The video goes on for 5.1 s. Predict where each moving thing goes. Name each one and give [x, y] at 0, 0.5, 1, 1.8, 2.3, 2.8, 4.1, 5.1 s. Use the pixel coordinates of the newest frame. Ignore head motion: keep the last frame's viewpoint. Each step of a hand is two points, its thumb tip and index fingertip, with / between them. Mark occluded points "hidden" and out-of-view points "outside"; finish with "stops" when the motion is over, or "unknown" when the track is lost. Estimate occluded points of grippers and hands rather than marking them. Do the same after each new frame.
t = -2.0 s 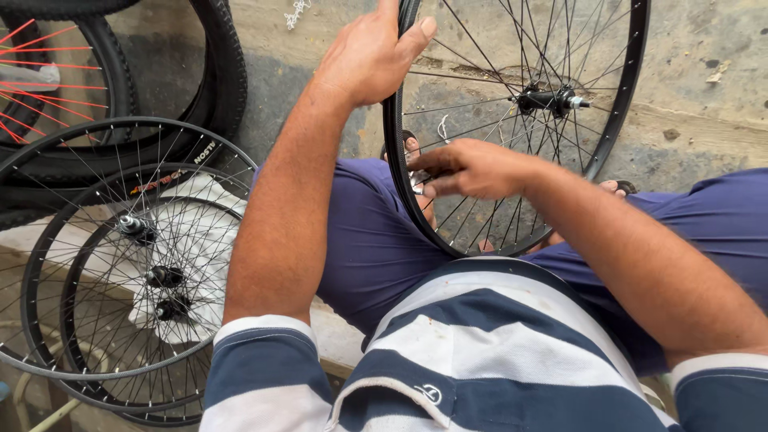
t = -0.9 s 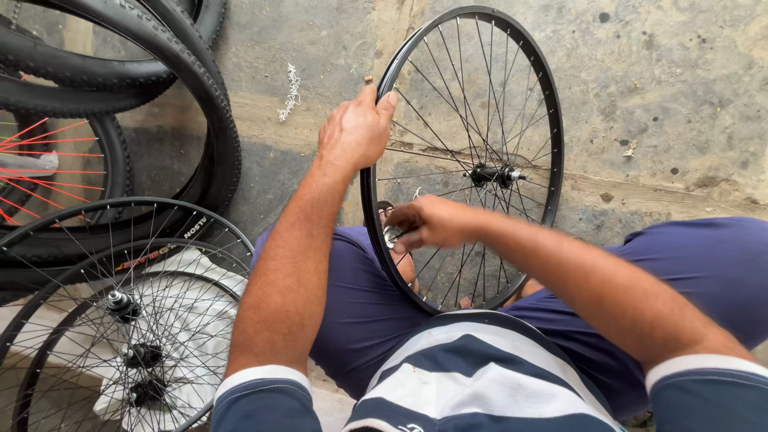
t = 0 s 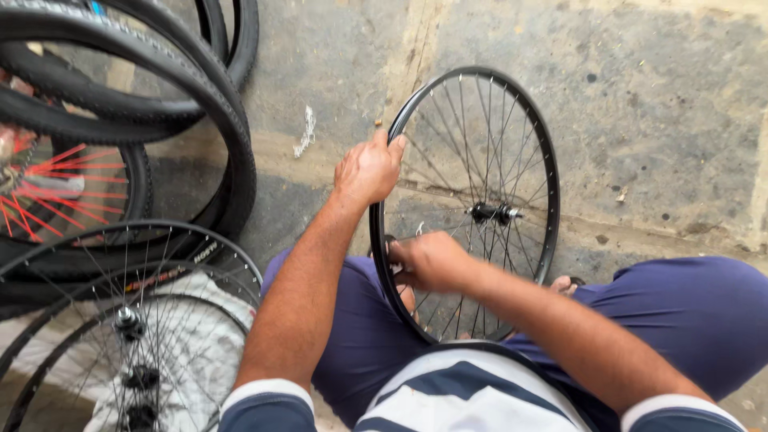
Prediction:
black spoked bicycle wheel: [486, 212] [486, 217] [487, 220] [490, 220] [489, 219] [489, 216] [518, 214] [584, 201]
small round metal spoke wrench: [397, 269] [397, 273] [399, 275] [403, 282] [402, 274] hidden [504, 228] hidden
left hand: [401, 139]/[384, 141] [403, 140]/[385, 142] [402, 147]/[388, 160] [401, 156]/[394, 158] [405, 144]/[388, 153] [407, 156]/[388, 144] [419, 137]/[415, 139] [497, 248]/[496, 242]
right hand: [400, 283]/[391, 259] [398, 294]/[384, 278] [411, 294]/[404, 278] [401, 275]/[393, 251] [403, 287]/[404, 265] [417, 298]/[411, 289] [427, 276]/[423, 268] [439, 300]/[440, 289]

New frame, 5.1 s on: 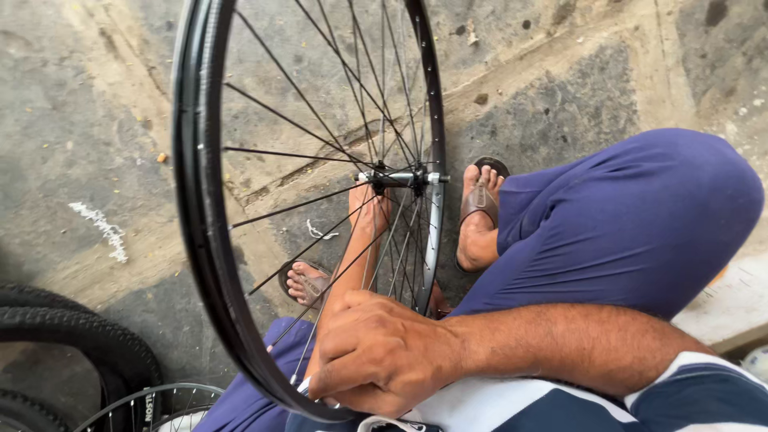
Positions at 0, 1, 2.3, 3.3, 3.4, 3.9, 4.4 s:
black spoked bicycle wheel: [394, 179] [373, 229] [335, 193] stops
small round metal spoke wrench: hidden [285, 289] [321, 245] [306, 287] [307, 288] [311, 290] [317, 289]
left hand: [384, 185]/[379, 178] [306, 324]/[280, 332] [185, 207]/[113, 188] [183, 211]/[125, 197] [185, 211]/[120, 196] [187, 214]/[127, 200] [185, 211]/[127, 200]
right hand: [332, 403]/[322, 397] [297, 297]/[280, 303] [303, 257]/[296, 246] [312, 318]/[293, 308] [313, 319]/[295, 309] [317, 328]/[304, 311] [320, 326]/[311, 309]

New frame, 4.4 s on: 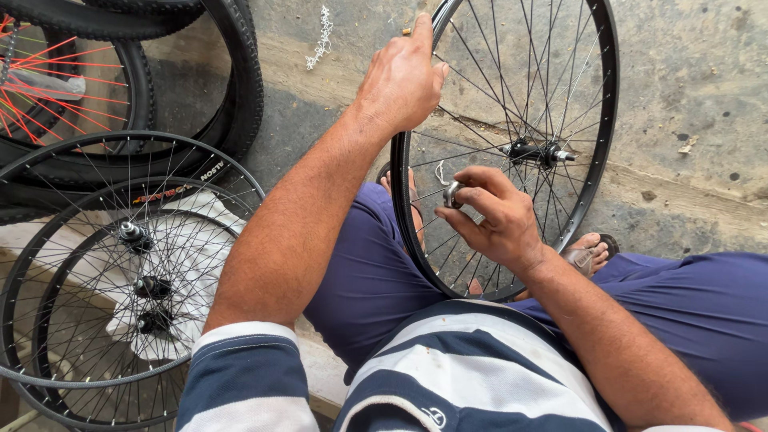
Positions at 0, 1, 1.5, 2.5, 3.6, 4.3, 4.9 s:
small round metal spoke wrench: [454, 194] [418, 205] [415, 206] [416, 213] stops
left hand: [442, 67]/[423, 28] [438, 59]/[422, 32] [434, 63]/[421, 37] [441, 58]/[421, 53] [432, 64]/[416, 62] [431, 64]/[410, 46] [454, 75]/[421, 61]
right hand: [441, 214]/[453, 196] [419, 216]/[414, 188] [414, 223]/[411, 197] [414, 202]/[414, 183] [416, 218]/[417, 199] [418, 231]/[406, 211] [442, 256]/[441, 244]

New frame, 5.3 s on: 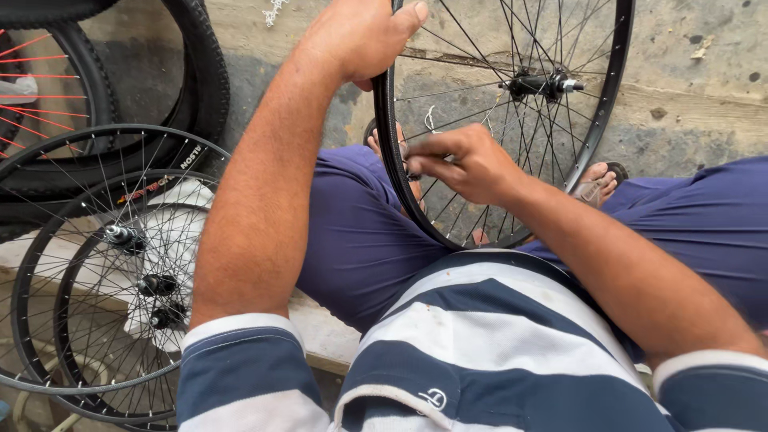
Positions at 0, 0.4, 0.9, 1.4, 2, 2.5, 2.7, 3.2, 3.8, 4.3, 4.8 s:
black spoked bicycle wheel: [532, 85] [534, 86] [532, 85] [531, 86] [581, 65] [673, 32] [672, 33] [586, 53] [578, 70] [543, 59] [521, 50]
small round metal spoke wrench: [412, 166] [416, 173] [416, 173] hidden hidden hidden hidden outside [453, 127] [449, 125] [439, 130]
left hand: [422, 10]/[390, 33] [420, 10]/[388, 28] [414, 13]/[383, 21] [417, 14]/[385, 34] [429, 48]/[421, 54] [577, 131]/[602, 118] [572, 135]/[582, 125] outside outside [404, 11]/outside outside
right hand: [415, 171]/[411, 161] [422, 183]/[416, 157] [414, 190]/[403, 157] [411, 189]/[406, 177] [452, 180]/[440, 164] [493, 171]/[493, 153] [489, 172]/[490, 151] [486, 110]/[450, 132] [449, 127]/[445, 133] [441, 155]/[455, 127] [436, 151]/[440, 126]

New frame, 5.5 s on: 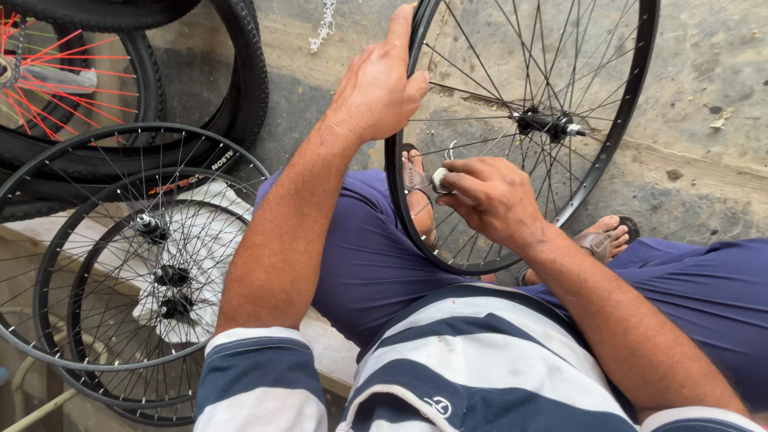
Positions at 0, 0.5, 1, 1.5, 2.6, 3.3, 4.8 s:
small round metal spoke wrench: [442, 180] [415, 197] [421, 200] [418, 199] [420, 197] [420, 205] [419, 198]
left hand: [418, 76]/[403, 1] [436, 30]/[416, 30] [438, 25]/[415, 22] [438, 23]/[418, 24] [434, 29]/[413, 31] [438, 32]/[417, 32] [438, 37]/[418, 38]
right hand: [439, 201]/[444, 180] [422, 203]/[411, 190] [414, 197]/[411, 175] [428, 209]/[435, 194] [417, 211]/[425, 183] [432, 214]/[433, 198] [439, 212]/[430, 195]

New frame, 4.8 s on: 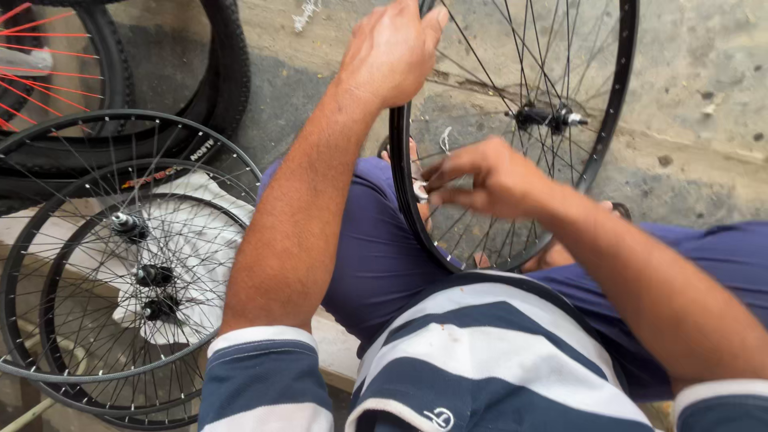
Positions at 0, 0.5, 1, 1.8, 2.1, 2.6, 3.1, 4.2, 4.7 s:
small round metal spoke wrench: [420, 188] [425, 191] [423, 194] [450, 167] [426, 172] [431, 175] [427, 180] [430, 197] [437, 180]
left hand: [441, 16]/[417, 17] [444, 11]/[420, 22] [442, 12]/[414, 15] [455, 23]/[423, 9] [451, 4]/[417, 26] [452, 10]/[418, 23] [452, 14]/[416, 26] outside [447, 16]/outside
right hand: [441, 203]/[431, 185] [432, 214]/[427, 191] [423, 216]/[404, 196] [455, 188]/[456, 171] [434, 178]/[432, 169] [432, 203]/[439, 179] [436, 176]/[433, 155] [444, 217]/[436, 203] [442, 202]/[444, 186]

